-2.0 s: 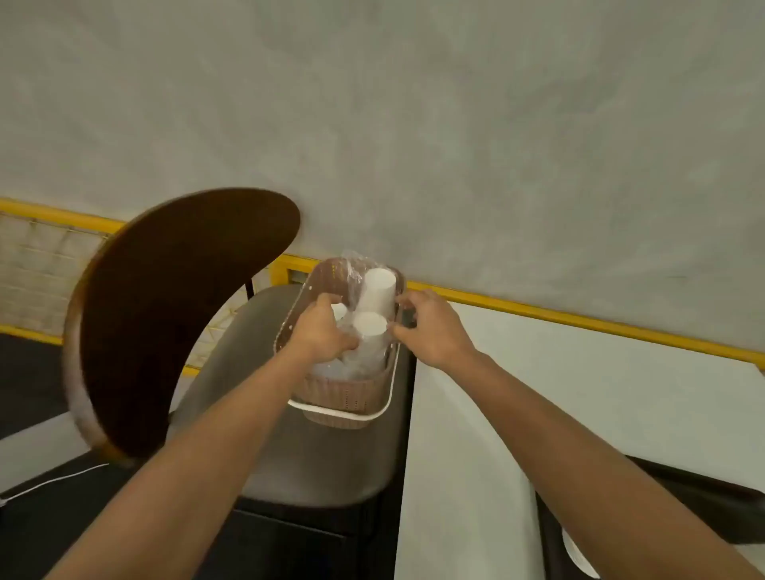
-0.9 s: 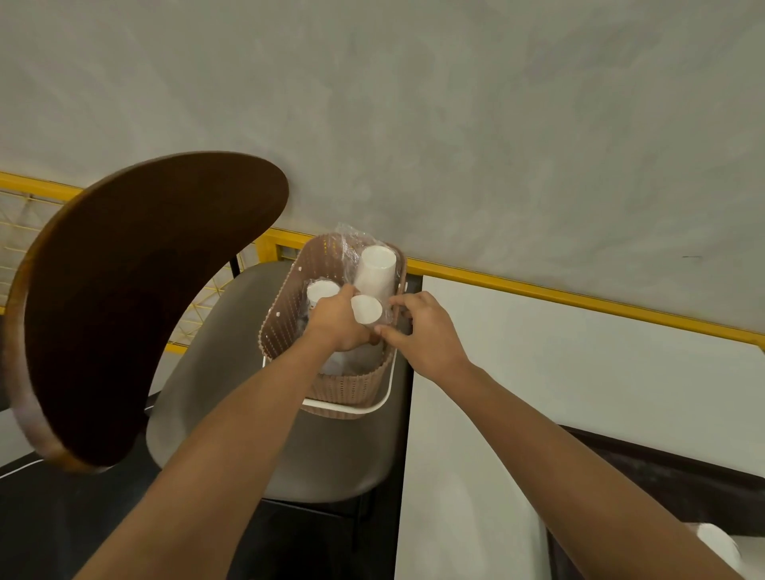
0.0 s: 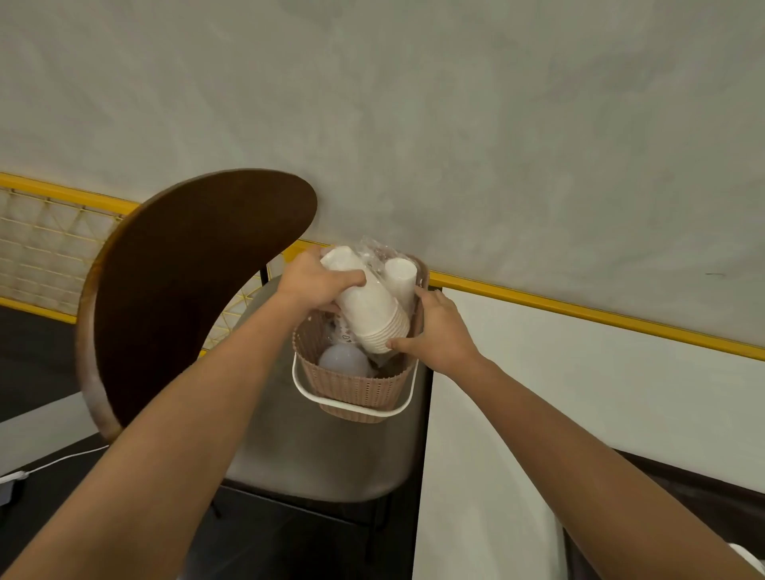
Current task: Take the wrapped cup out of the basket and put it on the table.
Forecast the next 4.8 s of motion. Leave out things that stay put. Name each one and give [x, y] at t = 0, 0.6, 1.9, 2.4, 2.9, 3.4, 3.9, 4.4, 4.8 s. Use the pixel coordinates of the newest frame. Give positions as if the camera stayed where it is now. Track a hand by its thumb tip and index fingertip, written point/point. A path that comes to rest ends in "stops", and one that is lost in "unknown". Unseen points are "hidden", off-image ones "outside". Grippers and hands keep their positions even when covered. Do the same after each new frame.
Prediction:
short wrapped stack of white cups: [367, 303] [378, 268] [653, 577] outside outside outside outside outside outside
left hand: [365, 277]/[340, 259] [365, 243]/[344, 235] outside/[620, 497] outside outside outside outside outside outside
right hand: [383, 343]/[411, 289] [382, 314]/[417, 255] outside/[676, 572] outside outside outside outside outside outside

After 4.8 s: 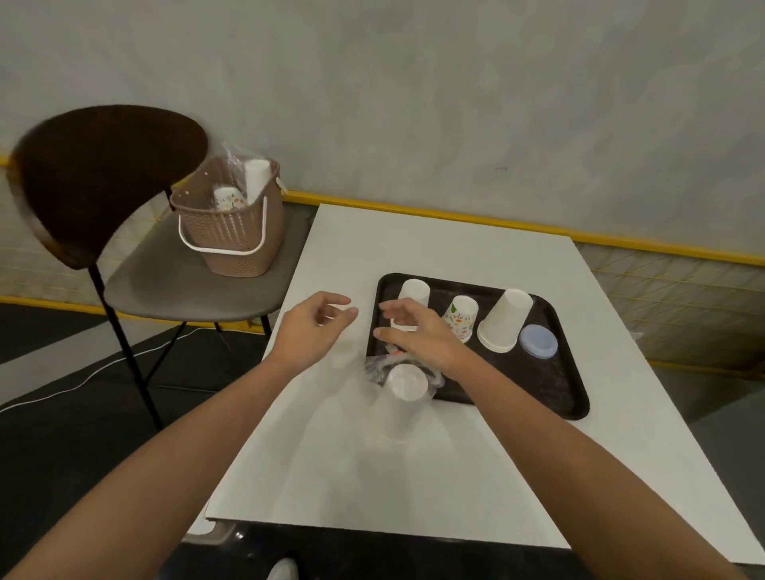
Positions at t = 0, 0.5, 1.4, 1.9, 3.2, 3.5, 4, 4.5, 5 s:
wrapped stack of patterned cups: [228, 200] [228, 200] [230, 199] [244, 212] [213, 170] [212, 154] [251, 143] [330, 154] [447, 229]
left hand: [355, 307]/[350, 304] [250, 226]/[241, 215] [236, 192]/[232, 176] [240, 218]/[240, 197] [210, 161]/[199, 139] [210, 143]/[198, 126] [241, 108]/[249, 121] [315, 104]/[334, 136] [440, 191]/[425, 203]
right hand: [373, 330]/[377, 305] [275, 244]/[286, 232] [237, 180]/[244, 165] [236, 183]/[243, 167] [214, 193]/[241, 168] [202, 181]/[231, 157] [237, 164]/[266, 148] [315, 181]/[346, 160] [423, 249]/[457, 228]

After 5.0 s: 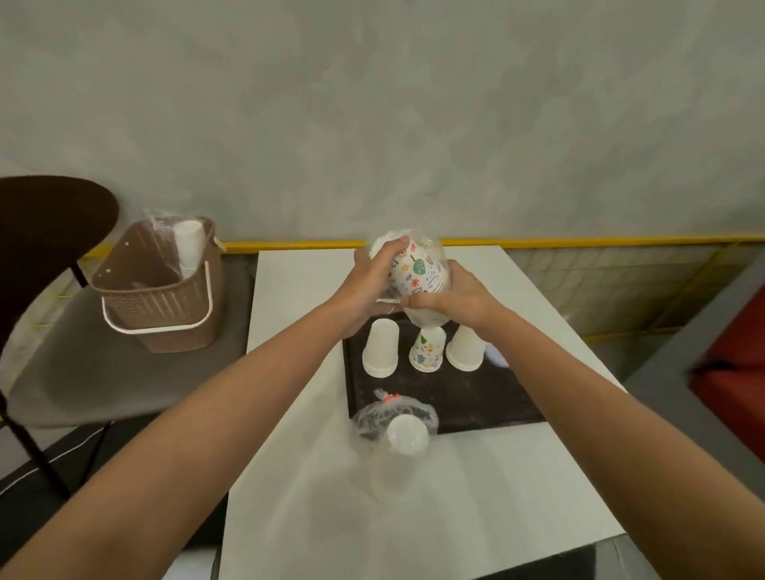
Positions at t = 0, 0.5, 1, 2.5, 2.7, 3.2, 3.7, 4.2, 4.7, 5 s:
wrapped stack of patterned cups: [414, 274] [481, 354] [469, 421] [461, 430] [471, 432] [466, 440] stops
tall wrapped stack of white cups: [189, 248] [189, 248] [189, 248] [189, 248] [189, 248] [189, 248] [189, 248] [186, 249] [200, 262] [207, 266]
left hand: [406, 244]/[388, 252] [496, 374]/[482, 357] [489, 450]/[453, 426] [478, 454]/[434, 417] [482, 433]/[452, 410] [390, 340]/[373, 329] [225, 272]/[213, 267] [184, 244]/[158, 233] [197, 272]/[176, 265] [217, 275]/[204, 273]
right hand: [398, 300]/[421, 270] [475, 403]/[472, 360] [479, 476]/[480, 416] [484, 465]/[478, 397] [480, 434]/[470, 374] [398, 342]/[398, 318] [243, 278]/[254, 260] [193, 250]/[208, 235] [190, 257]/[201, 233] [189, 256]/[201, 233]

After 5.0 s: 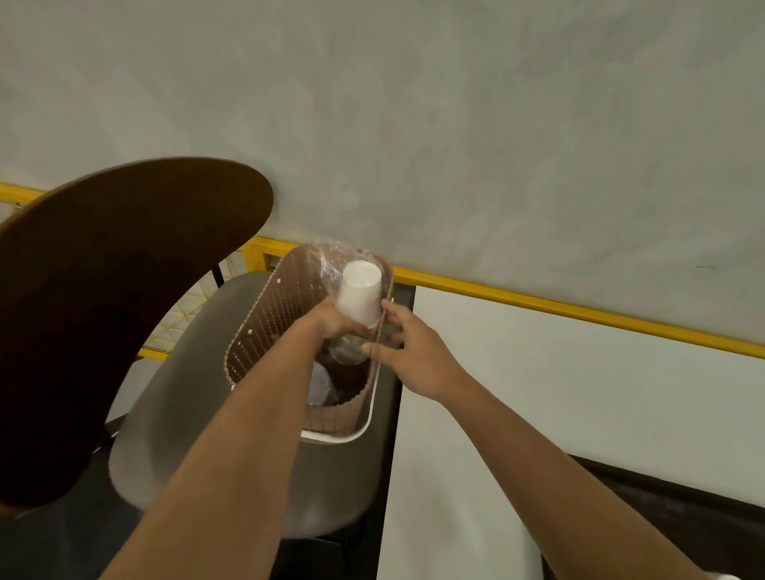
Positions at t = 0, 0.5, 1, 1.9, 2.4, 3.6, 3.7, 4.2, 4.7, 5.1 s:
tall wrapped stack of white cups: [357, 306] [347, 298] [318, 277] [438, 307] [675, 508] outside outside outside outside outside
left hand: [375, 341]/[353, 317] [368, 321]/[345, 296] [339, 312]/[325, 272] [488, 367]/[469, 320] outside/[654, 451] outside outside outside outside outside
right hand: [360, 342]/[379, 295] [356, 342]/[375, 295] [363, 311]/[372, 293] [497, 348]/[474, 352] [751, 553]/[694, 566] outside outside outside outside outside

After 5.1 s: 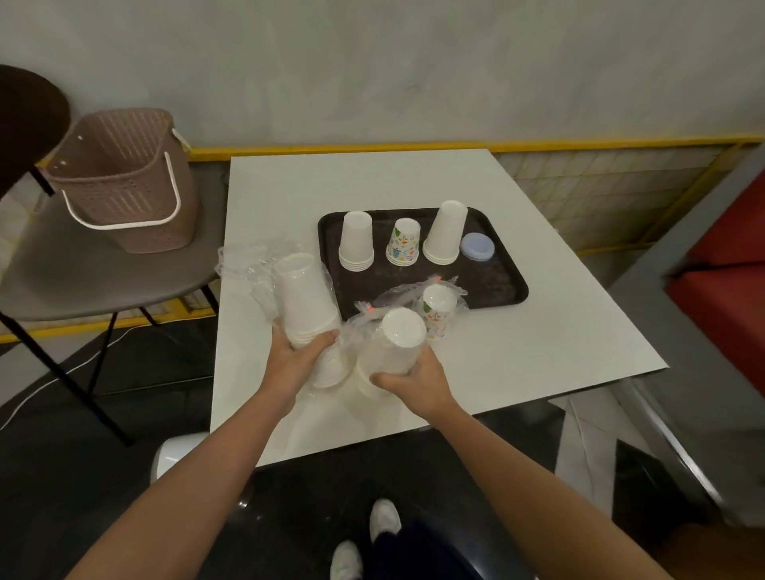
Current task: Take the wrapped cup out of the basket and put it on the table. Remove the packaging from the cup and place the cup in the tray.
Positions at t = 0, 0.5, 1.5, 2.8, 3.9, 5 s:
short wrapped stack of white cups: [391, 348] [483, 353] [490, 306] [498, 299] stops
tall wrapped stack of white cups: [310, 317] [355, 320] [381, 304] stops
wrapped stack of plastic lids: [107, 168] [107, 168] [107, 168] [107, 168] [107, 168] [145, 226]
left hand: [337, 331]/[298, 308] [382, 337]/[344, 313] [404, 330]/[381, 299] [274, 259]/[260, 248] [99, 124]/[87, 110] [156, 218]/[151, 221]
right hand: [370, 377]/[391, 334] [457, 374]/[486, 337] [468, 325]/[499, 292] [334, 212]/[346, 198] [135, 117]/[140, 109] [139, 149]/[142, 147]

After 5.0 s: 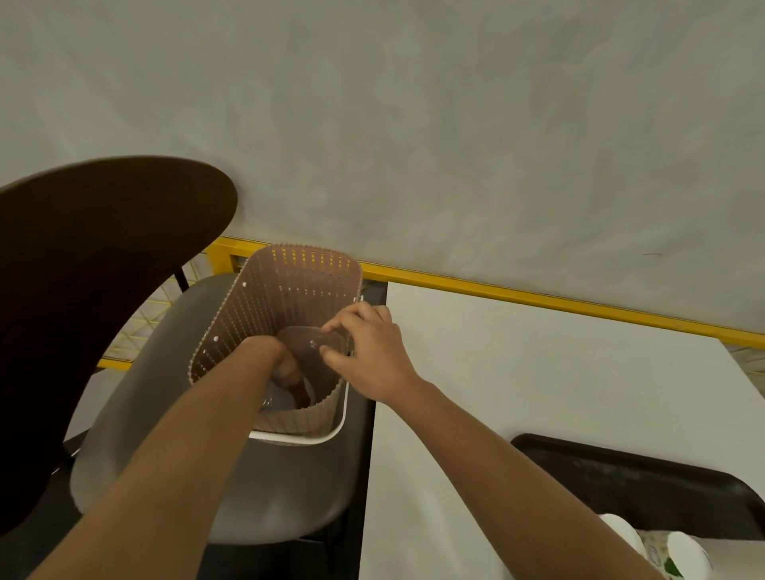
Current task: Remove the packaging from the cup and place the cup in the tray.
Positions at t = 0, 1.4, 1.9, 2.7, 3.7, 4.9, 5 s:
wrapped stack of plastic lids: [279, 396] [382, 377] [675, 530] outside outside outside outside
left hand: [299, 400]/[287, 384] [395, 331]/[386, 324] [678, 464]/[601, 430] outside outside outside outside
right hand: [320, 340]/[321, 326] [393, 332]/[403, 312] [681, 548]/[651, 443] outside outside outside outside

